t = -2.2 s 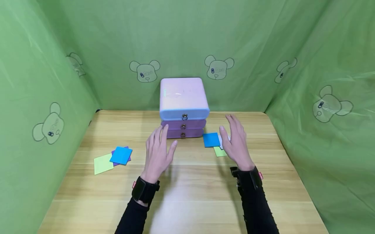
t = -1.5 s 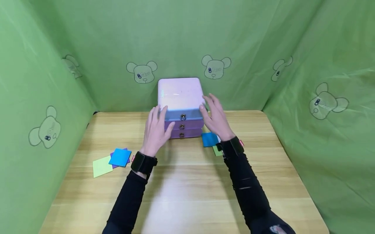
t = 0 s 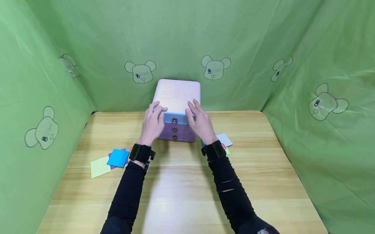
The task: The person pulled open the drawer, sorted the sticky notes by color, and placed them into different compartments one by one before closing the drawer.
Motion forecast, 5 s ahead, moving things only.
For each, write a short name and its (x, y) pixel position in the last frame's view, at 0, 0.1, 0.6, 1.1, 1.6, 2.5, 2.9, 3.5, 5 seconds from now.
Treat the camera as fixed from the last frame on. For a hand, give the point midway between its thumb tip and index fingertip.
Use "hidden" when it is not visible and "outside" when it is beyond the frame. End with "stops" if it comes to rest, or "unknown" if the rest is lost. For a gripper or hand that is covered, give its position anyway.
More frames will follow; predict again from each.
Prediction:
light blue drawer: (175, 119) (174, 119) (169, 120) (167, 120) (168, 120) (168, 120) (168, 119) (167, 120) (163, 129)
left hand: (174, 112) (174, 112) (169, 111) (168, 111) (168, 110) (174, 126) (177, 127) (178, 130) (170, 144)
right hand: (197, 106) (196, 107) (191, 110) (190, 110) (199, 99) (199, 88) stops

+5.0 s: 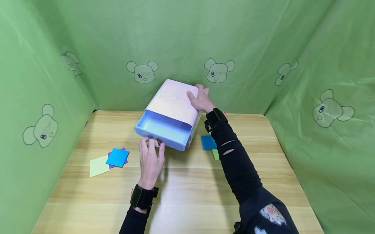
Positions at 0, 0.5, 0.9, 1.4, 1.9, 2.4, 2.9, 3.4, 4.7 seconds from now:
blue sticky note pad: (118, 157) (118, 157) (118, 157) (118, 157) (118, 157) (119, 156) (120, 156) (123, 156) (127, 157)
left hand: (170, 146) (169, 149) (169, 149) (165, 150) (143, 150) (137, 155) (135, 154) (135, 154) (141, 154)

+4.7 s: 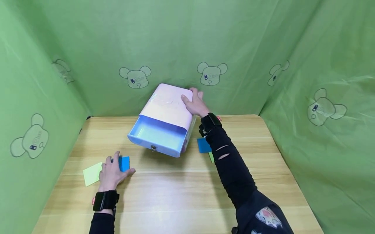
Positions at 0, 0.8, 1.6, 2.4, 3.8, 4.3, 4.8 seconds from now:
blue sticky note pad: (121, 164) (125, 164) (124, 158) (106, 143) (148, 123) (152, 123) (157, 128)
left hand: (137, 160) (141, 161) (137, 156) (121, 140) (161, 125) (166, 126) (170, 130)

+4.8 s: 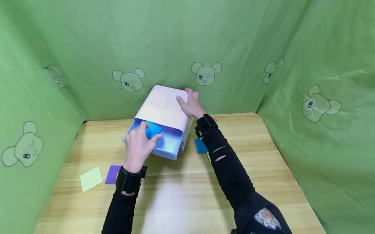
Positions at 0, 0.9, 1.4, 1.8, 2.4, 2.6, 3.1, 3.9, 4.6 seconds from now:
blue sticky note pad: (152, 131) (151, 136) (150, 136) stops
left hand: (165, 132) (164, 133) (163, 131) (162, 129) (160, 129) (156, 126) (157, 121) stops
right hand: (191, 93) (192, 93) (191, 93) (191, 93) (191, 92) (193, 92) (200, 98) (207, 128) (209, 140)

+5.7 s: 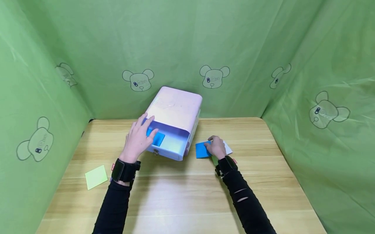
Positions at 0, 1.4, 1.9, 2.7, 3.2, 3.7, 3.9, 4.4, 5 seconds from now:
blue sticky note pad: (204, 150) (214, 121) (205, 117) (178, 127) (171, 136) (168, 140) (169, 139) (169, 142) (169, 143)
right hand: (215, 141) (232, 119) (223, 115) (196, 122) (187, 131) (183, 135) (184, 136) (184, 138) (185, 143)

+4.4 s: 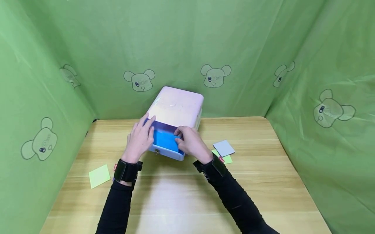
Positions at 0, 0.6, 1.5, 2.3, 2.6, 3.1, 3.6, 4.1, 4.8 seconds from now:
right hand: (184, 137) (185, 142) (184, 145) (182, 142) (181, 142) (182, 141) (175, 134) (181, 139) (182, 138)

